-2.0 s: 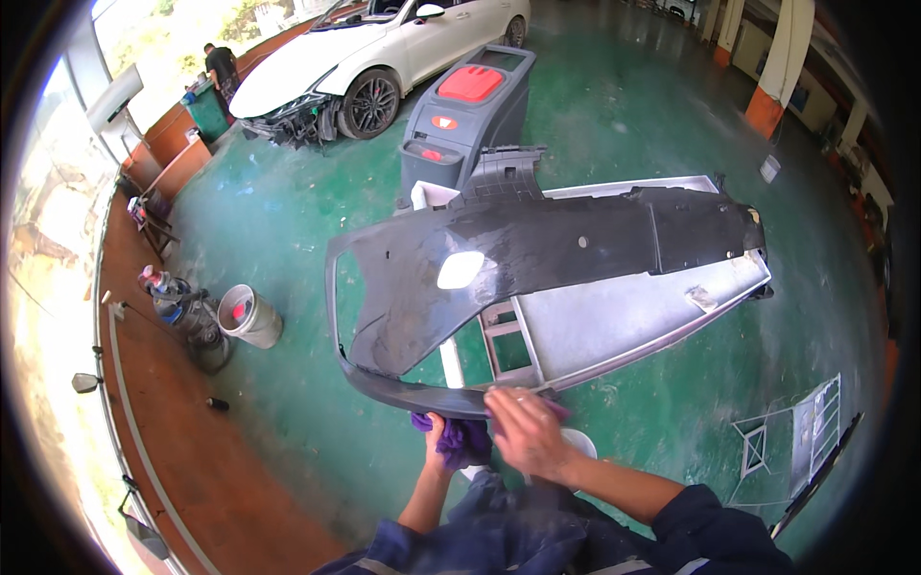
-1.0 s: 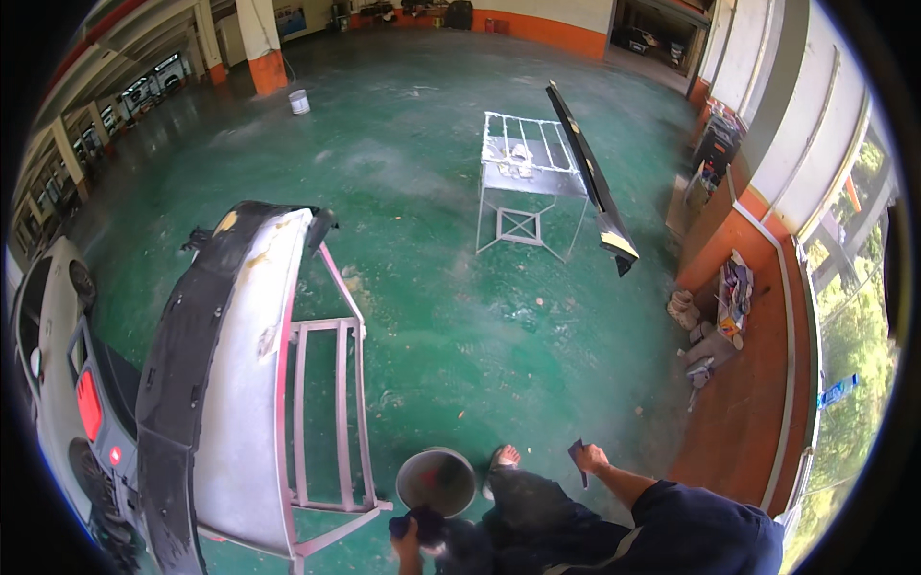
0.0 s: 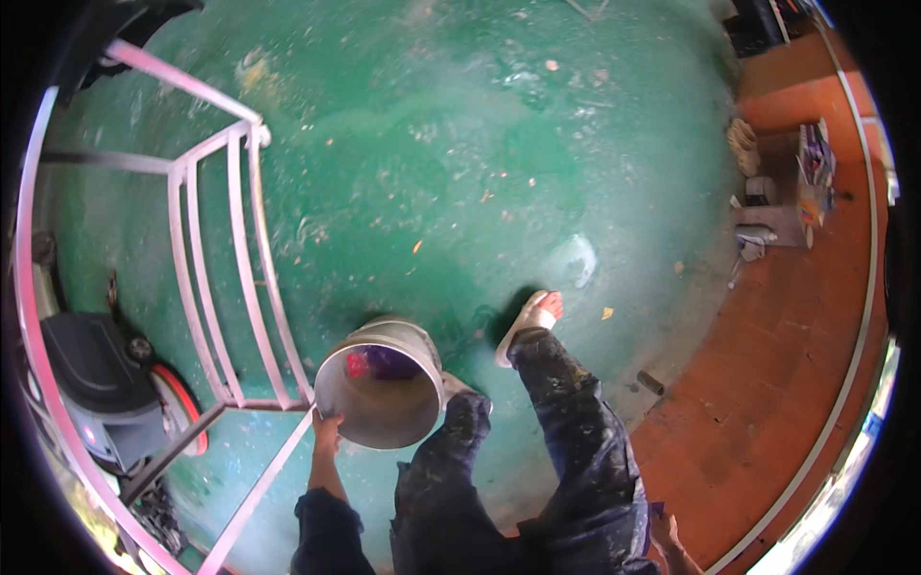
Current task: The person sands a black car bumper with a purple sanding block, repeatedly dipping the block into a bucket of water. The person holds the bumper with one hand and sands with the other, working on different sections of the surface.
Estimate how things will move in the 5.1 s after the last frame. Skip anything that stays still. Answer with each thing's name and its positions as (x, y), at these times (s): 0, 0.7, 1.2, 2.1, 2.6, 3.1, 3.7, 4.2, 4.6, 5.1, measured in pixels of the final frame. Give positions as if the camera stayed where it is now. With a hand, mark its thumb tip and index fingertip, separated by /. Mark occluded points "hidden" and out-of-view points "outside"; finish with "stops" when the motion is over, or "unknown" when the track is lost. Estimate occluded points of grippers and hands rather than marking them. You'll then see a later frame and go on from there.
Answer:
purple sandpaper sheet: (658, 517) (682, 317) (619, 203) (765, 28) (753, 5) outside outside (751, 5) outside outside
purple cloth: (389, 362) (531, 260) (642, 183) (673, 173) stops
grey water bucket: (380, 388) (574, 269) (661, 190) (730, 139) stops
left hand: (343, 416)/(317, 402) (497, 318)/(472, 295) (590, 213)/(575, 189) outside outside outside outside/(674, 5) outside outside outside
right hand: (653, 513)/(648, 516) (682, 331)/(685, 292) (607, 190)/(618, 178) (758, 29)/(773, 31) outside outside outside (744, 0)/outside outside outside

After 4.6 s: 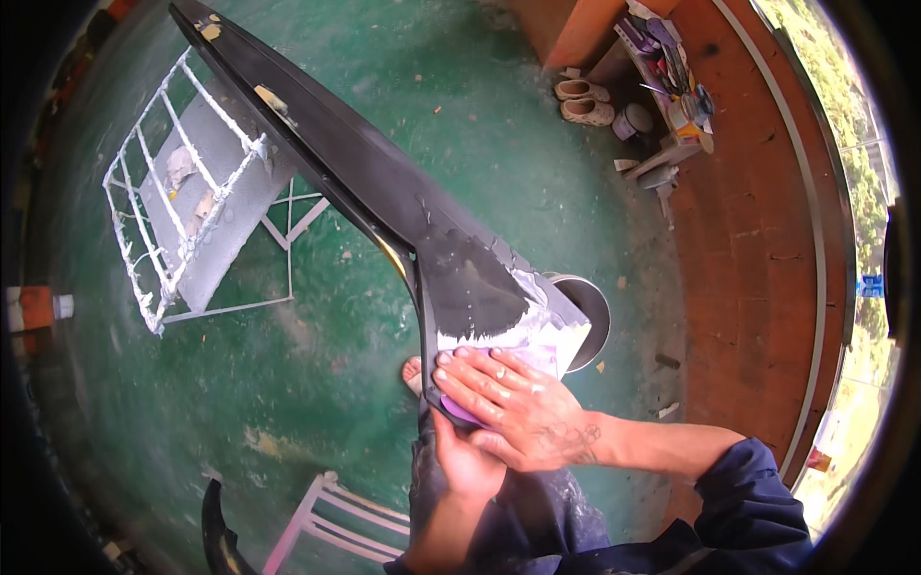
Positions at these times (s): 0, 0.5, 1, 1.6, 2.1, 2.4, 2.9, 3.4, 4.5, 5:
purple sandpaper sheet: (489, 382) (479, 310) (531, 414) (540, 406) (561, 351) (562, 342) (518, 416) (590, 290) (559, 341) (528, 388)
left hand: (425, 402)/(457, 361) (429, 396)/(470, 361) (412, 397)/(470, 365) (411, 392)/(472, 356) (415, 384)/(476, 353) (419, 387)/(476, 352) (382, 385)/(452, 361) (400, 377)/(469, 357) (412, 374)/(481, 353) (397, 393)/(464, 360)
right hand: (475, 440)/(443, 373) (432, 352)/(434, 280) (475, 450)/(486, 377) (480, 421)/(516, 359) (497, 357)/(542, 306) (500, 361)/(538, 304) (448, 440)/(484, 378) (558, 315)/(584, 266) (504, 331)/(548, 287) (463, 411)/(499, 344)

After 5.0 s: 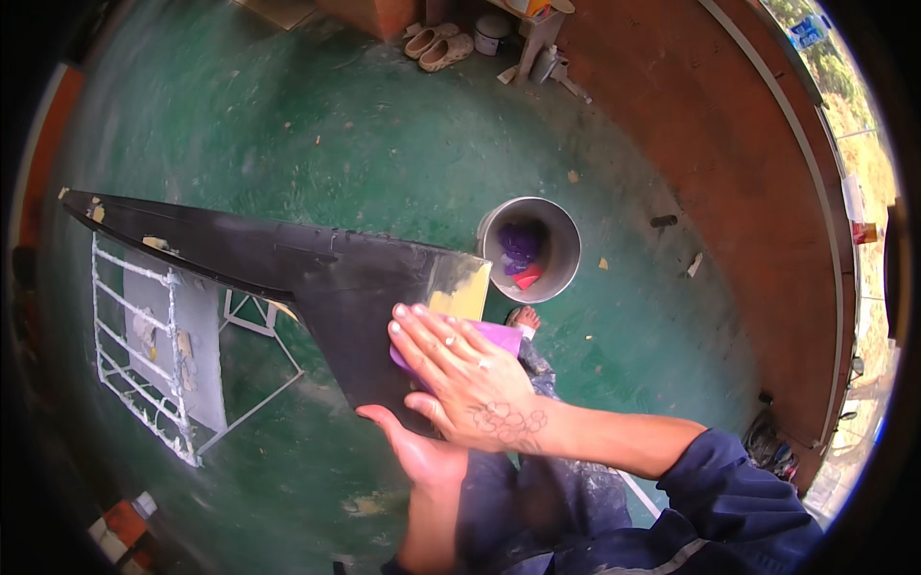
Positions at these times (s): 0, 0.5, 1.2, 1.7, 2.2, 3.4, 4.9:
purple sandpaper sheet: (460, 345) (491, 287) (502, 373) (492, 329) (477, 308) (439, 239) (497, 291)
left hand: (354, 409)/(408, 348) (360, 408)/(405, 347) (365, 409)/(426, 353) (356, 411)/(407, 355) (355, 411)/(418, 354) (361, 398)/(396, 364) (408, 380)/(432, 359)
right hand: (411, 399)/(403, 320) (420, 350)/(426, 276) (448, 409)/(455, 332) (429, 366)/(449, 292) (414, 347)/(424, 271) (428, 252)/(442, 216) (504, 342)/(489, 282)

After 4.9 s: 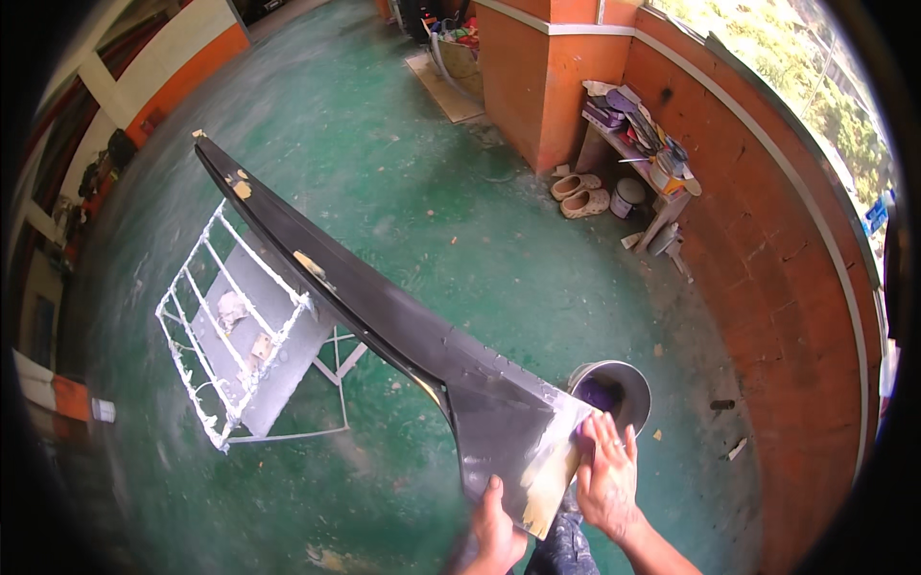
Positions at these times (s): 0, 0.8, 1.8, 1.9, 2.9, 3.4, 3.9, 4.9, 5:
purple sandpaper sheet: (593, 431) (577, 490) (578, 476) (587, 459) (571, 485) (611, 424) (570, 512) (570, 409) (551, 468)
left hand: (492, 478)/(511, 469) (494, 482)/(515, 471) (478, 484)/(500, 476) (479, 484)/(501, 476) (483, 485)/(502, 479) (481, 483)/(502, 474) (481, 484)/(510, 478) (517, 463)/(562, 454) (495, 476)/(544, 463)
right hand: (583, 471)/(591, 423) (557, 522)/(548, 474) (564, 510)/(531, 476) (567, 500)/(536, 463) (559, 499)/(536, 462) (587, 460)/(565, 422) (558, 536)/(527, 508) (556, 465)/(558, 418) (530, 509)/(528, 461)

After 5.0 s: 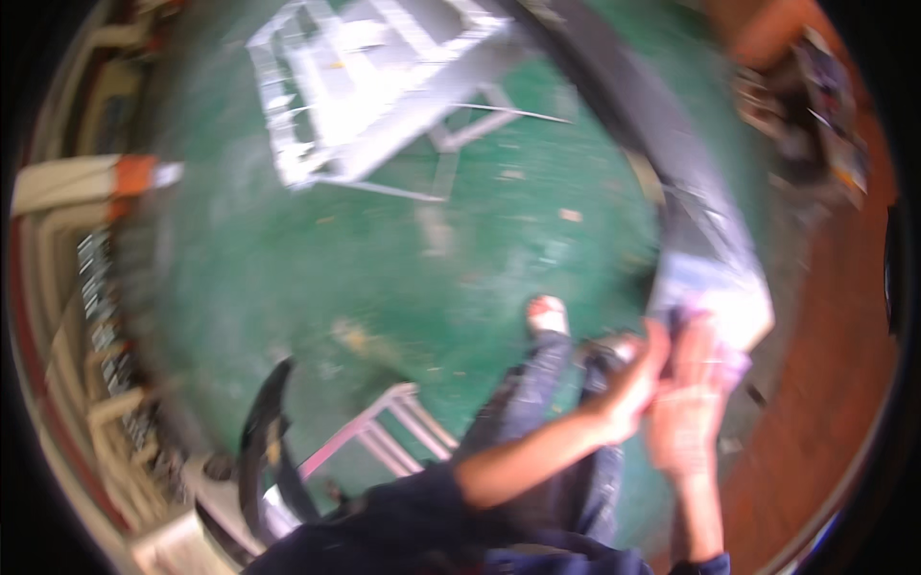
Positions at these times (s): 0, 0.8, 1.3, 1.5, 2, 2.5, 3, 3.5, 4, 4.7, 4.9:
purple sandpaper sheet: (705, 349) (743, 333) (724, 347) (696, 382) (720, 381) (743, 402) (733, 367) (710, 410) (728, 394) (705, 419) (701, 421)
left hand: (645, 324)/(684, 337) (632, 313)/(678, 327) (627, 313)/(667, 331) (631, 314)/(672, 332) (404, 379)/(432, 380) (469, 429)/(486, 428) (434, 404)/(437, 398) (648, 343)/(654, 360) (657, 345)/(652, 368) (647, 346)/(647, 364) (646, 348)/(647, 364)
right hand: (657, 384)/(687, 327) (668, 377)/(716, 316) (673, 373)/(718, 312) (647, 400)/(693, 335) (679, 431)/(713, 356) (718, 429)/(739, 358) (689, 412)/(720, 346) (664, 445)/(677, 401) (684, 435)/(694, 401) (662, 453)/(673, 425) (661, 451)/(672, 420)

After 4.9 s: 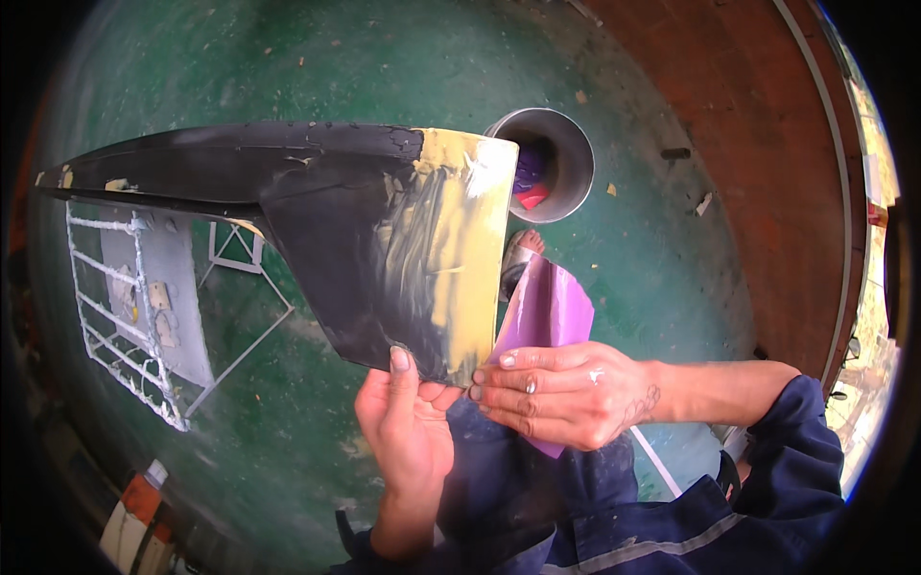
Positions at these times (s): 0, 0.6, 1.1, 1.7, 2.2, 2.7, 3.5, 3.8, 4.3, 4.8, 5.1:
purple sandpaper sheet: (545, 336) (541, 289) (528, 286) (544, 206) (478, 381) (463, 365) (492, 202) (487, 224) (500, 213) (471, 325) (487, 359)
left hand: (389, 352)/(415, 356) (390, 349)/(411, 362) (393, 344)/(413, 364) (373, 349)/(408, 332) (363, 325)/(389, 294) (348, 336)/(386, 305) (344, 337)/(373, 306) (357, 346)/(389, 309) (334, 336)/(385, 292) (357, 339)/(419, 298) (358, 341)/(421, 306)
right hand: (526, 406)/(492, 382) (521, 384)/(483, 359) (515, 394)/(471, 363) (522, 288)/(479, 236) (464, 443)/(452, 356) (440, 435)/(458, 318) (456, 276)/(455, 157) (462, 255)/(475, 141) (432, 327)/(418, 219) (440, 423)/(402, 339) (461, 446)/(426, 380)

